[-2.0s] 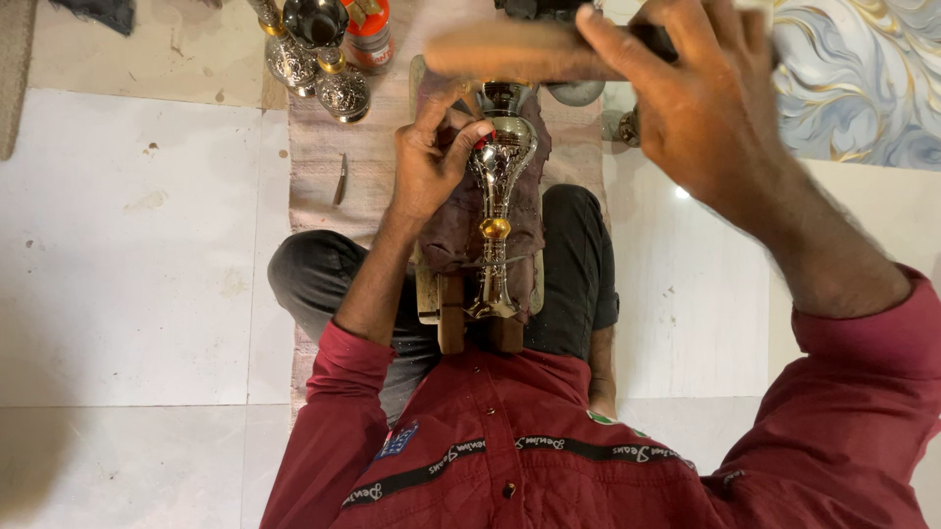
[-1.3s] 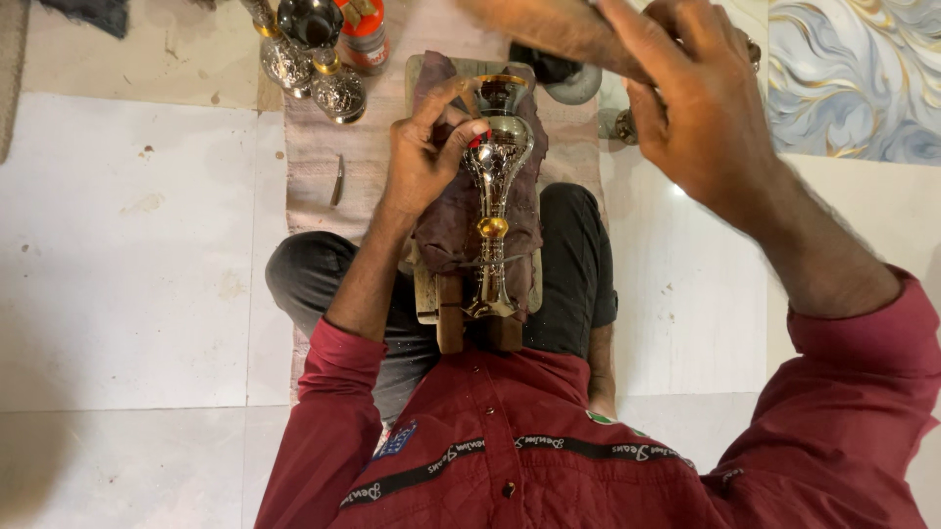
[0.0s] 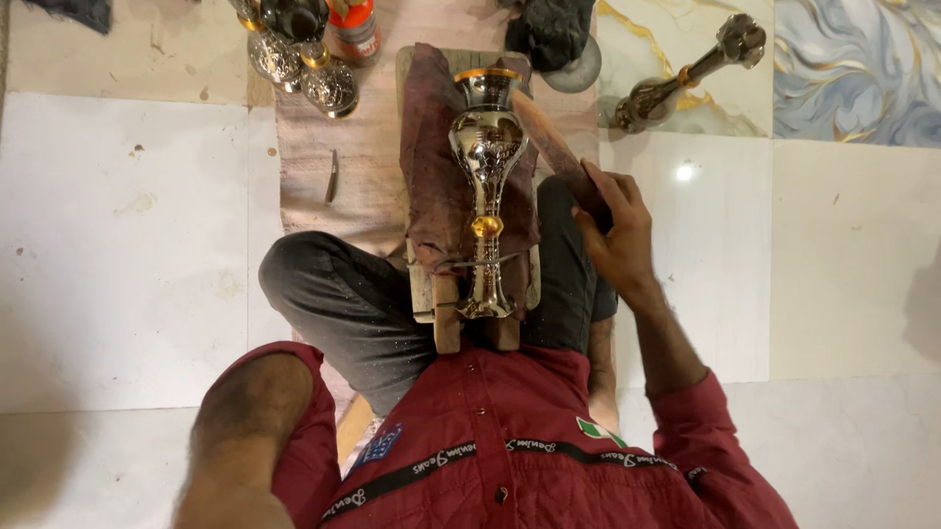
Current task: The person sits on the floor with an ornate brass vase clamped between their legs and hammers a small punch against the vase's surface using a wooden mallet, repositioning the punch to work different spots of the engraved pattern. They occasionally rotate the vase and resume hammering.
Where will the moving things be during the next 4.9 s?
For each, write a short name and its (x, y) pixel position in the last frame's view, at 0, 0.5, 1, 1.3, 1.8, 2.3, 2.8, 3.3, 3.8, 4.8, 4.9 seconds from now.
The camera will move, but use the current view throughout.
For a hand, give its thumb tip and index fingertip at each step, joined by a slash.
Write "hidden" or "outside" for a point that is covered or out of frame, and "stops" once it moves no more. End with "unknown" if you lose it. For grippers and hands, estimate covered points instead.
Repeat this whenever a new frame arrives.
wooden mallet stick: (568, 165) (565, 174) (543, 177) (541, 174) (578, 161) (572, 150) (627, 104) (628, 116) (583, 149) (582, 155) (600, 157)
small metal punch: hidden hidden hidden hidden (488, 164) (503, 151) (497, 150) (499, 151) (492, 154) (486, 150) (485, 151)
right hand: (577, 210)/(587, 162) (556, 229)/(578, 184) (541, 231)/(563, 187) (538, 232)/(559, 188) (574, 233)/(593, 178) (607, 194)/(601, 143) (613, 175)/(627, 107) (617, 181)/(626, 116) (617, 183)/(628, 125) (626, 187)/(599, 145) (631, 177)/(603, 134)

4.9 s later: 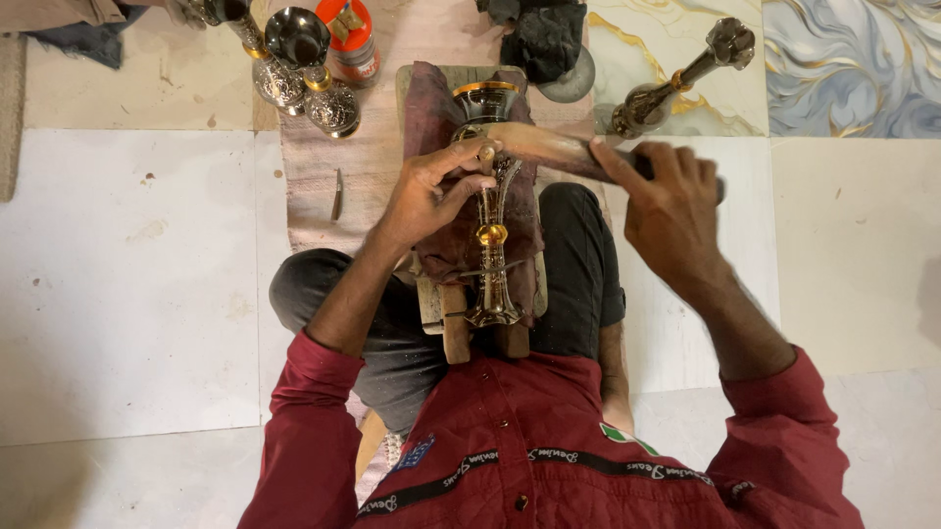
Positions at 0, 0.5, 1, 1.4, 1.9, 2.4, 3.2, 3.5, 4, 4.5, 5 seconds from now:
wooden mallet stick: (600, 162) (605, 146) (600, 137) (603, 141) (600, 152) (579, 173) (579, 167) (576, 174) (667, 77) (623, 99) (626, 98)
small metal punch: (487, 162) (489, 168) (491, 162) (491, 166) (491, 167) (450, 139) (488, 109) (512, 106) stops
left hand: (487, 182)/(492, 139) (487, 183)/(493, 144) (486, 183)/(494, 153) (485, 184)/(494, 149) (486, 185)/(496, 158) (465, 160)/(452, 110) (492, 127)/(494, 77) (506, 128)/(521, 75) stops
right hand: (632, 181)/(602, 139) (638, 165)/(607, 122) (638, 169)/(608, 125) (644, 164)/(612, 127) (642, 181)/(611, 135) (607, 213)/(603, 164) (590, 226)/(600, 176) (600, 217)/(600, 167) (660, 148)/(676, 82) (663, 138)/(669, 71) (664, 138)/(669, 67)

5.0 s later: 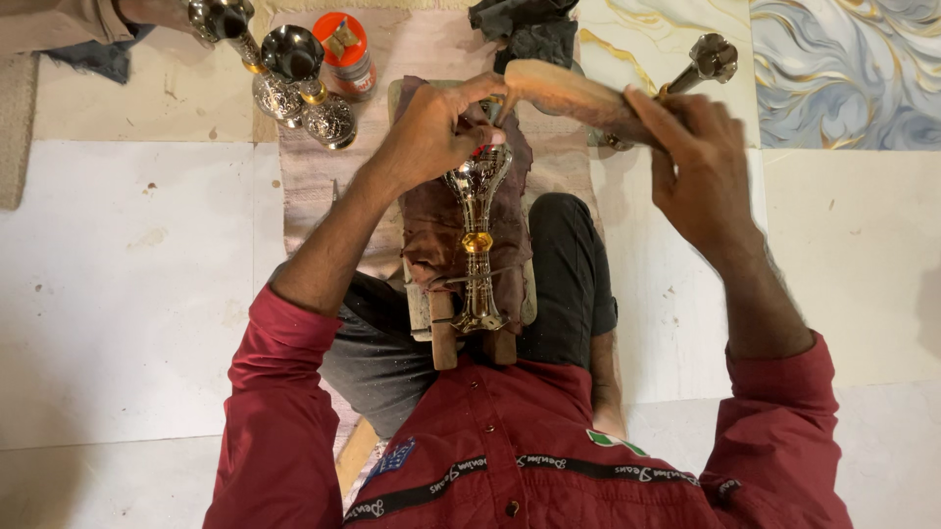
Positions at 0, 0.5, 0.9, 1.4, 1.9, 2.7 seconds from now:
wooden mallet stick: (610, 110) (615, 103) (617, 107) (608, 99) (611, 96) (610, 72)
right hand: (649, 149)/(650, 80) (654, 143)/(646, 79) (648, 139)/(653, 72) (650, 142)/(636, 78) (648, 139)/(636, 79) (642, 134)/(628, 71)

